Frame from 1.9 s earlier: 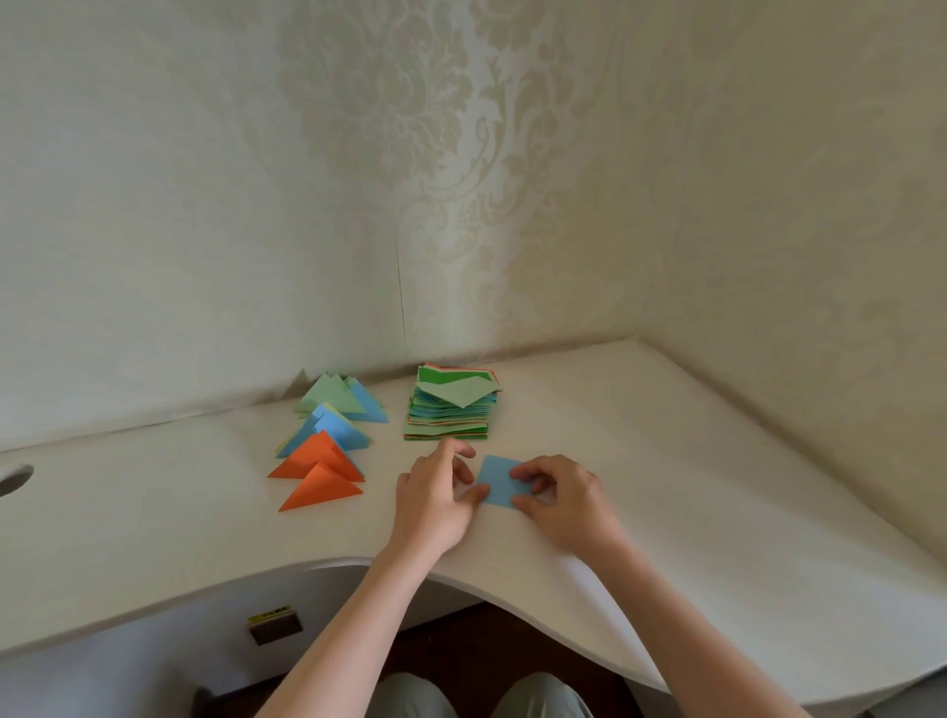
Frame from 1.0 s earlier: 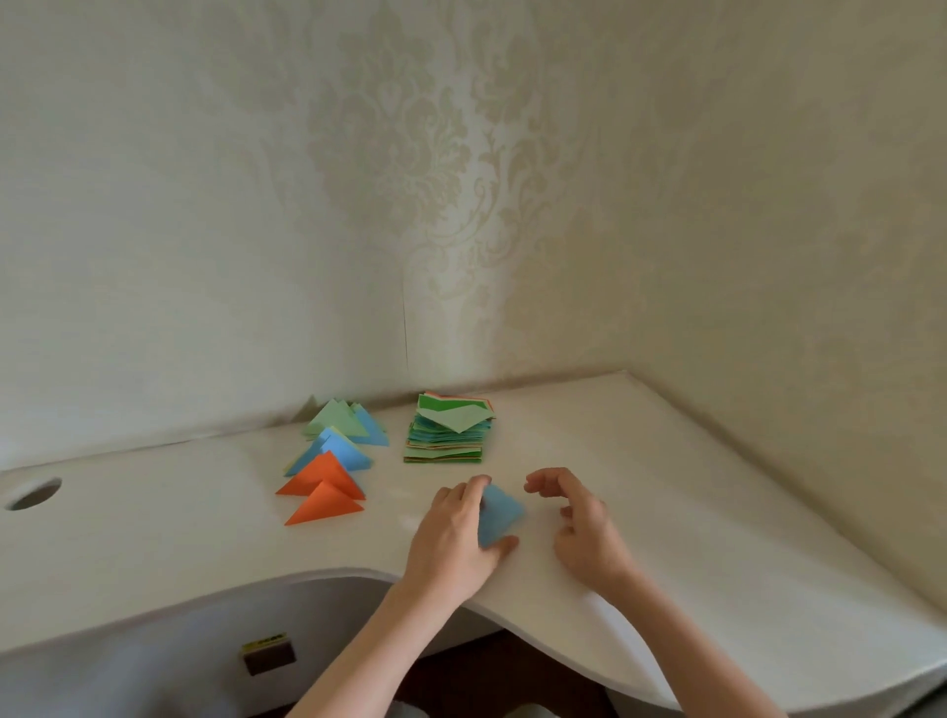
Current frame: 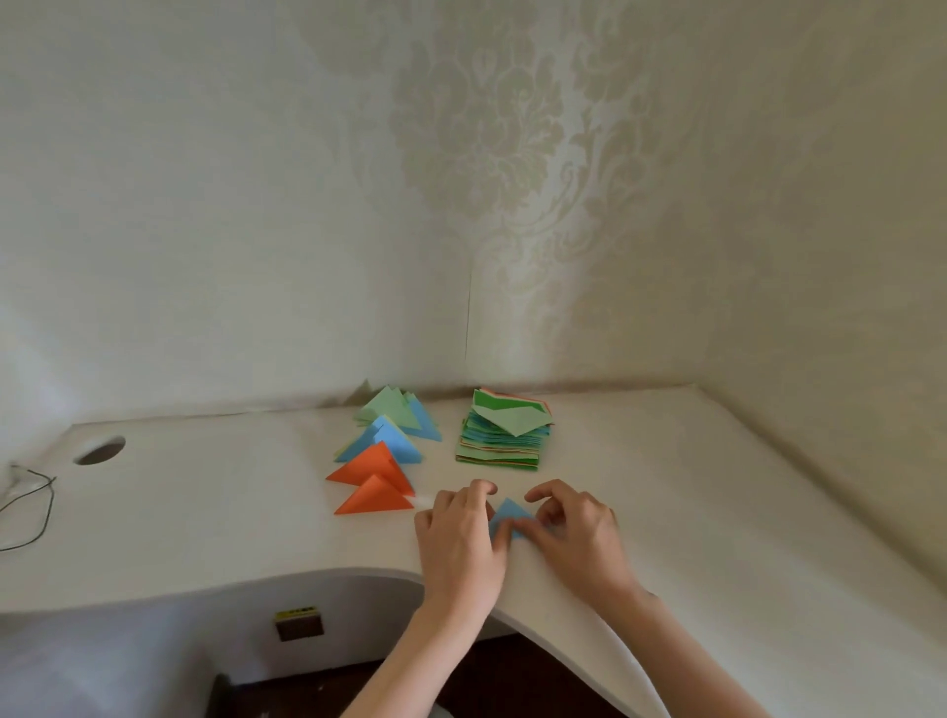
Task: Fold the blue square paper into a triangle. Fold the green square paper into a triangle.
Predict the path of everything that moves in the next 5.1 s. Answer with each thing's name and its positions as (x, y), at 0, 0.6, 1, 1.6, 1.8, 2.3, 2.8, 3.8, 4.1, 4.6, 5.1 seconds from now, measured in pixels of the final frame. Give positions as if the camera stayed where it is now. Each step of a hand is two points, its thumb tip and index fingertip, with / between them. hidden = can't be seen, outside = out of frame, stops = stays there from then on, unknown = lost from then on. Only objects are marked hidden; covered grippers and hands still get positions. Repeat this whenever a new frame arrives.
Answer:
blue square paper: (511, 515) (509, 523) (510, 522) (513, 519) (512, 516) (391, 510) (387, 494) (374, 498) stops
light green square paper: (515, 420) (515, 420) (515, 420) (515, 420) (515, 420) (506, 420) (513, 418) (547, 505) stops
left hand: (512, 505)/(500, 479) (480, 520)/(493, 499) (508, 514)/(498, 491) (521, 513)/(498, 484) (518, 514)/(508, 491) (380, 507)/(379, 497) (371, 487)/(375, 473) (541, 534)/(541, 512) (538, 520)/(540, 507) (519, 523)/(527, 495) (509, 537)/(532, 504)
right hand: (512, 517)/(526, 499) (528, 524)/(532, 506) (528, 522)/(532, 504) (532, 519)/(535, 502) (531, 518)/(535, 500) (508, 438)/(518, 415) (514, 432)/(514, 429) (545, 540)/(553, 508) (542, 524)/(551, 502) (542, 529)/(544, 503) (551, 516)/(550, 525)

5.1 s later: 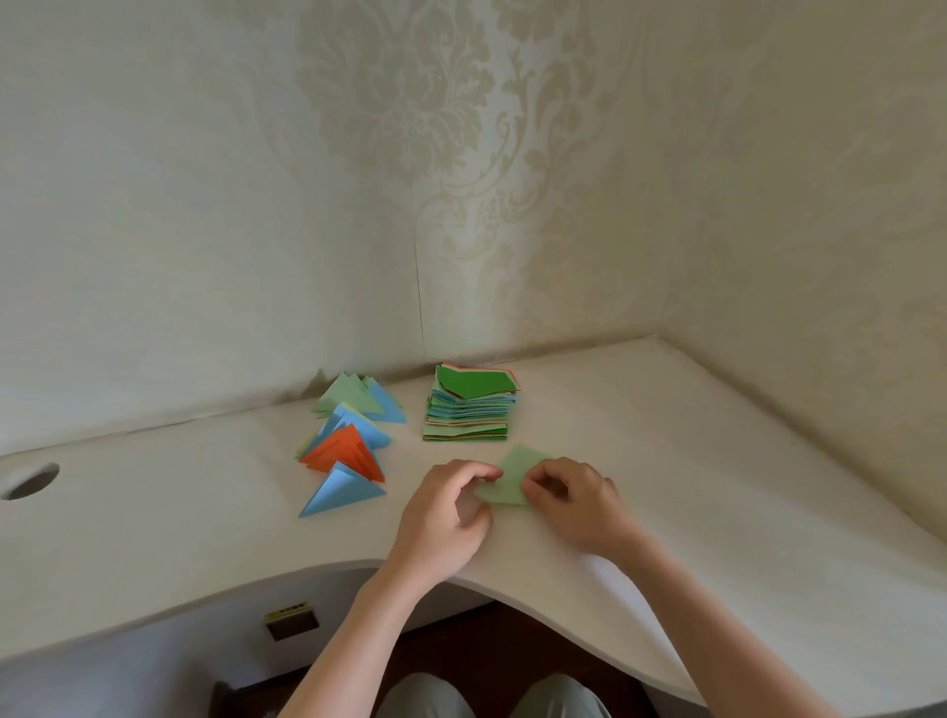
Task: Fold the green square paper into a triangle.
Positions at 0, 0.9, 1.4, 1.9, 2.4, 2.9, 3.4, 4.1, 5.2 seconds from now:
light green square paper: (512, 475) (520, 475) (518, 480) (530, 482) (496, 495) (487, 478) (486, 489) (487, 480) (374, 496)
dark green square paper: (473, 383) (473, 383) (473, 383) (473, 383) (473, 383) (473, 383) (473, 383) (473, 383) (452, 381)
left hand: (484, 511)/(503, 475) (524, 476)/(504, 453) (491, 486)/(496, 467) (547, 506)/(526, 479) (481, 507)/(481, 509) (487, 479)/(476, 461) (456, 494)/(464, 477) (489, 480)/(483, 460) (340, 495)/(342, 492)
right hand: (524, 484)/(524, 493) (525, 484)/(539, 491) (535, 499)/(540, 475) (589, 513)/(553, 471) (525, 510)/(501, 473) (492, 482)/(500, 468) (511, 490)/(514, 469) (513, 488)/(511, 472) (451, 396)/(456, 382)

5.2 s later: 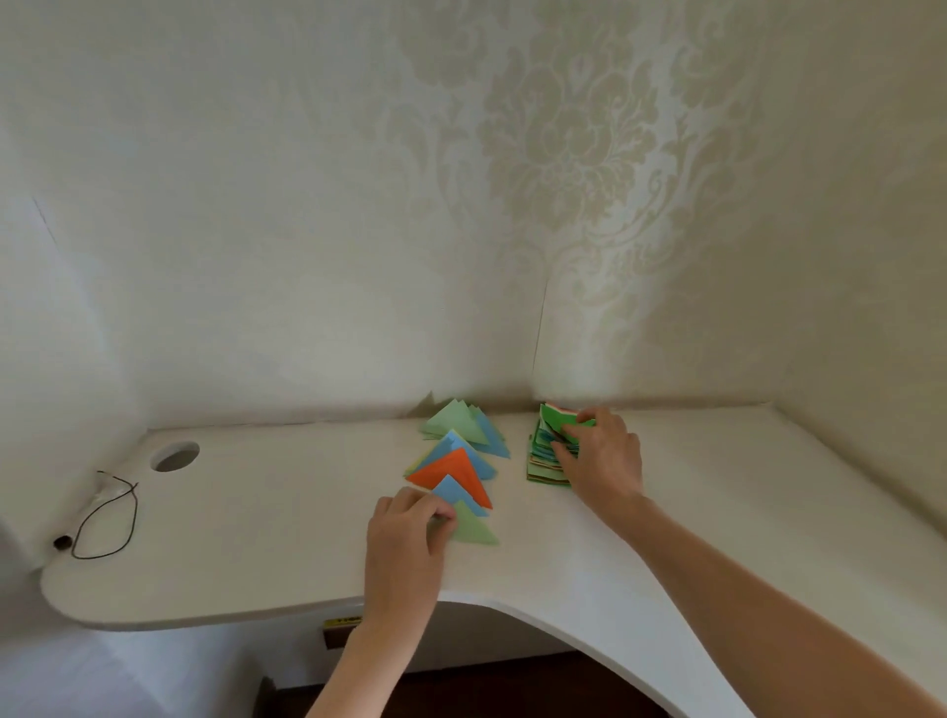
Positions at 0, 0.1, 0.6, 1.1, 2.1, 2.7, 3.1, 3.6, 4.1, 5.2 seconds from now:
dark green square paper: (561, 422) (561, 422) (602, 464) (638, 542) (629, 548) (651, 559) (648, 558) (647, 559) (659, 558) (618, 543)
left hand: (451, 522)/(455, 519) (451, 522)/(454, 520) (539, 539)/(535, 515) (627, 572)/(619, 564) (579, 574)/(616, 541) (627, 570)/(640, 569) (634, 561)/(631, 536) (624, 560)/(621, 534) (657, 565)/(655, 539) (611, 545)/(608, 518)
right hand: (559, 437)/(563, 423) (563, 435)/(563, 432) (606, 494)/(614, 488) (631, 586)/(631, 578) (631, 571)/(632, 564) (667, 587)/(661, 581) (656, 583)/(661, 588) (652, 586)/(657, 545) (652, 584)/(660, 548) (626, 548)/(634, 532)

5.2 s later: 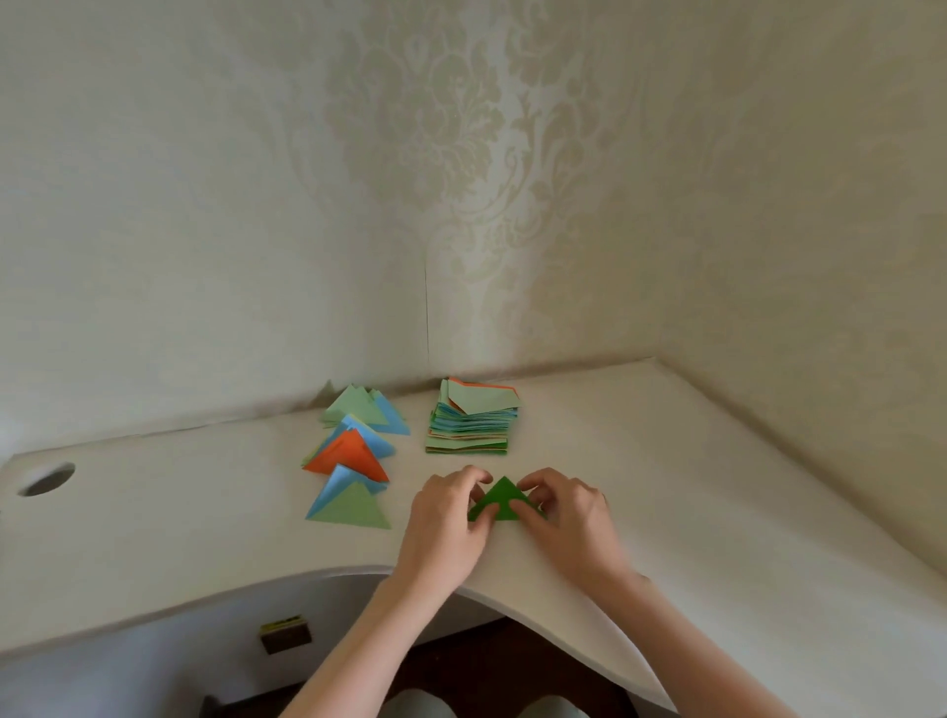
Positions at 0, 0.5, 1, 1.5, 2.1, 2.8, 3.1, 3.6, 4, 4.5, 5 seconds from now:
dark green square paper: (503, 497) (500, 504) (505, 500) (504, 498) (427, 473) (427, 463) (416, 472) stops
light green square paper: (482, 398) (482, 398) (482, 398) (482, 398) (464, 396) (483, 396) (531, 470) (541, 491) (540, 496) (534, 498) (546, 508)
left hand: (495, 500)/(492, 476) (477, 503)/(483, 478) (497, 492)/(491, 469) (491, 484)/(490, 467) (410, 457)/(408, 436) (435, 490)/(450, 475) (494, 508)/(497, 480) (527, 513)/(520, 503) (526, 509)/(525, 496) (491, 521)/(523, 501) (521, 520)/(527, 520)
right hand: (509, 501)/(517, 485) (516, 509)/(524, 484) (525, 509)/(523, 493) (523, 509)/(522, 495) (473, 405)/(482, 388) (485, 405)/(488, 402) (527, 502)/(530, 494) (529, 523)/(533, 505) (531, 528)/(533, 497) (536, 525)/(538, 525) (566, 538)/(566, 537)

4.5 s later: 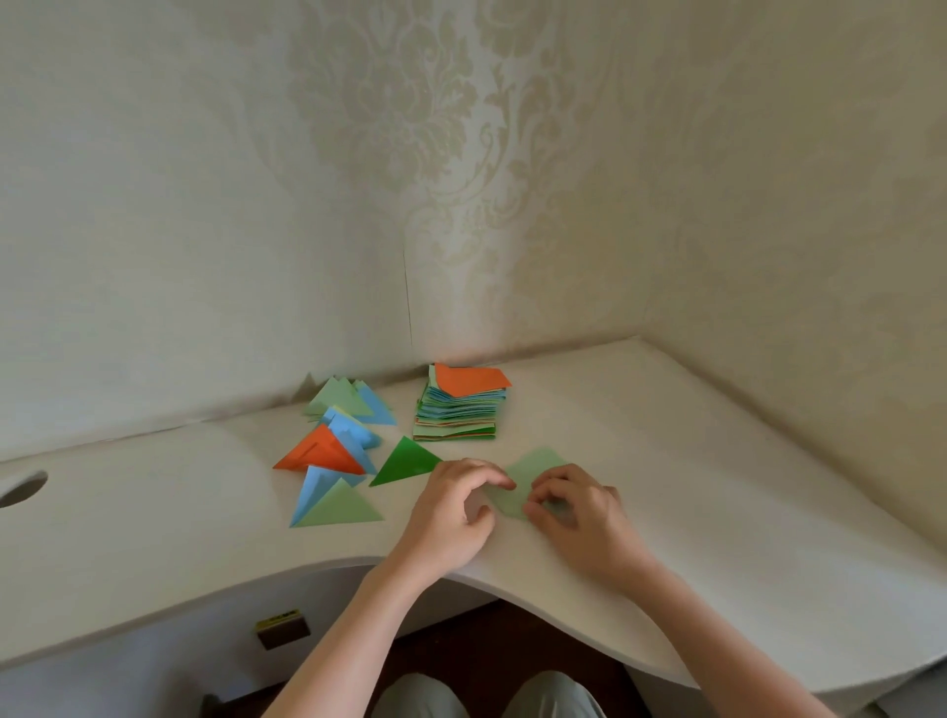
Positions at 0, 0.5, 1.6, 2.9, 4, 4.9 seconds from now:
light green square paper: (524, 481) (536, 490) (531, 487) (501, 488) (505, 484) (422, 466)
left hand: (482, 506)/(513, 485) (511, 503)/(517, 503) (498, 483)/(512, 465) (478, 489)/(472, 495) (512, 480)/(482, 460) (399, 483)/(401, 467)
right hand: (527, 508)/(529, 507) (557, 519)/(557, 518) (550, 518)/(548, 481) (518, 492)/(517, 485) (532, 498)/(529, 476) (487, 409)/(485, 390)

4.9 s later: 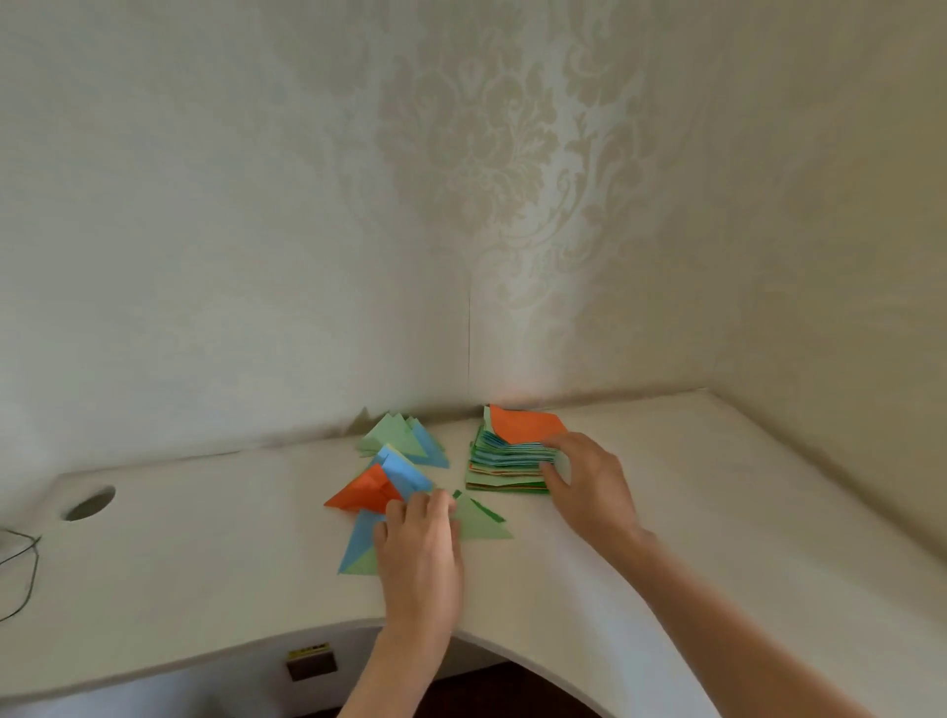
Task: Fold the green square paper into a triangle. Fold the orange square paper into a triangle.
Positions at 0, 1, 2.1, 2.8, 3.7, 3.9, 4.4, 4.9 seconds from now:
orange square paper: (525, 426) (528, 424) (598, 539) (595, 542) (605, 557) (603, 550) (603, 556) (611, 548)
left hand: (450, 535)/(453, 518) (478, 520)/(463, 510) (574, 575)/(580, 544) (550, 560)/(582, 538) (583, 565)/(586, 550) (604, 563)/(591, 534) (571, 554)/(578, 534) (609, 584)/(617, 557)
right hand: (546, 462)/(544, 440) (505, 434)/(512, 436) (584, 579)/(585, 566) (588, 581)/(590, 567) (620, 589)/(632, 593) (608, 579)/(626, 582) (618, 591)/(614, 550) (618, 583)/(616, 550)

